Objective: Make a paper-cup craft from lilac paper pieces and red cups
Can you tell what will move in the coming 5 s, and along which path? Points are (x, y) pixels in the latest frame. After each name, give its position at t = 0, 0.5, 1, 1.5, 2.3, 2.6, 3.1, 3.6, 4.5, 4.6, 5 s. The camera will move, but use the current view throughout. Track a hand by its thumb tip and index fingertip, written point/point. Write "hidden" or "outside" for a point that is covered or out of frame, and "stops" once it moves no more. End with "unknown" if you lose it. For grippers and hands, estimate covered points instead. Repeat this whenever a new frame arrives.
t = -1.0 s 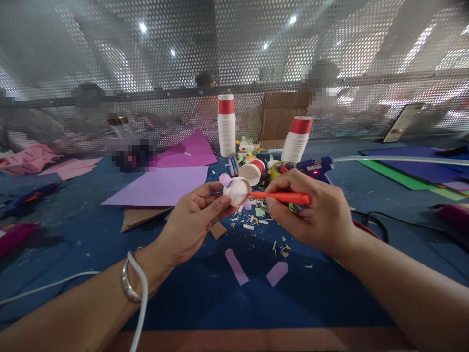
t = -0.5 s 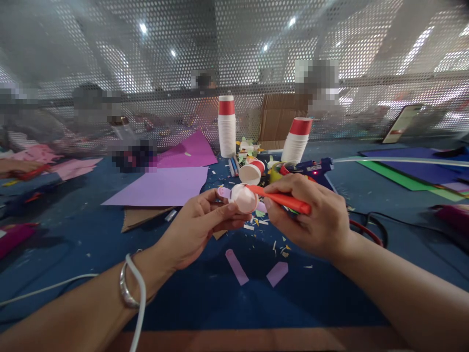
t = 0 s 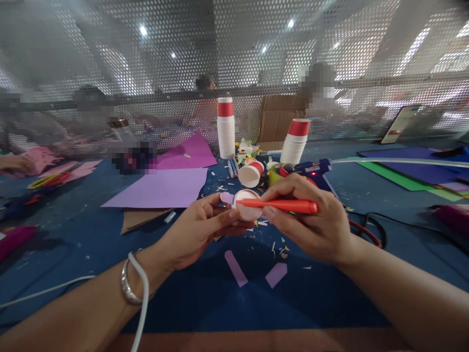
white cup-base watch with lilac paper strap: (248, 204) (241, 193) (248, 209) (250, 212) (246, 207) (245, 204) (241, 199) (245, 205) stops
orange-red marker pen: (280, 205) (287, 199) (280, 203) (278, 206) (280, 205) (278, 211) (286, 203) (287, 201) (285, 204) (285, 206) (283, 210)
left hand: (243, 210)/(244, 207) (239, 202)/(236, 196) (243, 208)/(239, 207) (245, 210)/(242, 209) (243, 206)/(237, 205) (242, 205)/(234, 204) (238, 202)/(232, 199) (242, 206)/(233, 203) (245, 206)/(237, 206) stops
right hand: (268, 207)/(265, 205) (275, 199)/(275, 203) (271, 205)/(269, 205) (267, 210)/(268, 210) (271, 208)/(272, 209) (271, 214)/(269, 214) (276, 204)/(277, 207) (275, 200)/(277, 203) (275, 206)/(274, 209) (273, 206)/(275, 210) (271, 213)/(273, 215)

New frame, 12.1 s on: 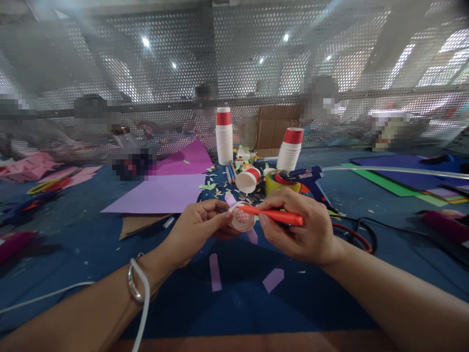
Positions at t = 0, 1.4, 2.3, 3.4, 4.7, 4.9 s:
white cup-base watch with lilac paper strap: (243, 217) (237, 212) (236, 207) (243, 208) (247, 217) (246, 216)
orange-red marker pen: (273, 215) (277, 211) (279, 217) (276, 221) (281, 213) (283, 213)
left hand: (238, 213)/(235, 215) (233, 210)/(229, 209) (231, 212)/(226, 206) (237, 217)/(231, 214) (239, 214)/(236, 214) (240, 215)/(237, 215)
right hand: (261, 215)/(262, 217) (267, 210)/(270, 214) (269, 216)/(271, 221) (269, 221)/(268, 224) (270, 213)/(273, 216) (269, 214)/(272, 216)

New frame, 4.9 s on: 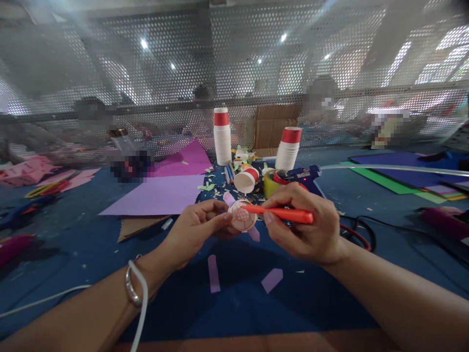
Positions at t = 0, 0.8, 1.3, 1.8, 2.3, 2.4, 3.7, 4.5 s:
white cup-base watch with lilac paper strap: (243, 216) (245, 216) (246, 219) (246, 221) (244, 215) (244, 215) (240, 210) (237, 206)
orange-red marker pen: (280, 213) (277, 222) (276, 220) (278, 218) (276, 225) (277, 225) (275, 226) (278, 222)
left hand: (238, 215)/(235, 215) (240, 217)/(236, 215) (242, 219)/(238, 217) (241, 220)/(237, 218) (241, 218)/(236, 214) (241, 217)/(234, 213) (235, 213)/(227, 211) (231, 209)/(224, 207)
right hand: (266, 214)/(269, 216) (266, 221)/(265, 224) (266, 220)/(268, 224) (266, 218)/(270, 221) (265, 225)/(266, 229) (265, 225)/(265, 229) (264, 226)/(263, 229) (268, 220)/(269, 226)

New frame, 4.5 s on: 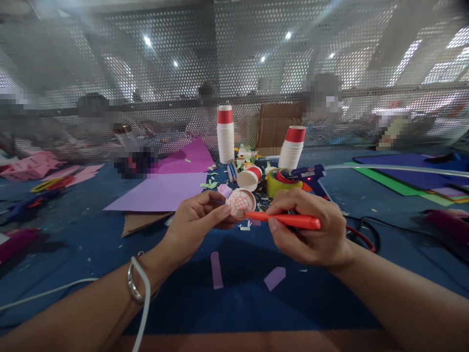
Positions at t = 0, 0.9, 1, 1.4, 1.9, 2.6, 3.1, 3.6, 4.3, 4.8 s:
orange-red marker pen: (284, 220) (282, 222) (282, 221) (285, 216) (288, 215) (284, 218) (231, 309) (255, 266) (282, 220) (280, 222)
right hand: (274, 217)/(275, 224) (272, 221)/(271, 225) (273, 220)/(272, 224) (274, 216)/(276, 221) (275, 213)/(278, 219) (274, 215)/(276, 221) (245, 304)/(265, 334) unknown

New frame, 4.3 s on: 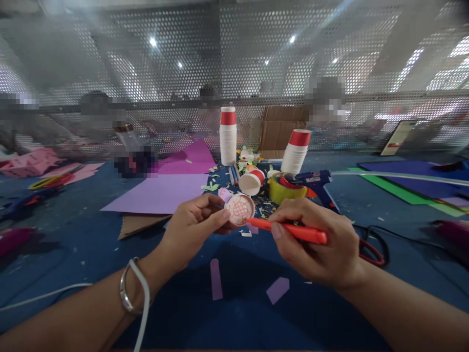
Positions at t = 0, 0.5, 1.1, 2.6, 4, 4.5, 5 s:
white cup-base watch with lilac paper strap: (240, 209) (239, 210) (240, 211) (242, 216) (244, 221) stops
orange-red marker pen: (289, 230) (287, 232) (290, 231) (300, 225) stops
left hand: (235, 210)/(228, 210) (233, 211)/(227, 210) (234, 213)/(228, 211) (235, 216)/(232, 214) (238, 220)/(234, 216) stops
right hand: (277, 223)/(276, 232) (276, 225)/(275, 234) (279, 223)/(280, 235) (285, 218)/(286, 225) stops

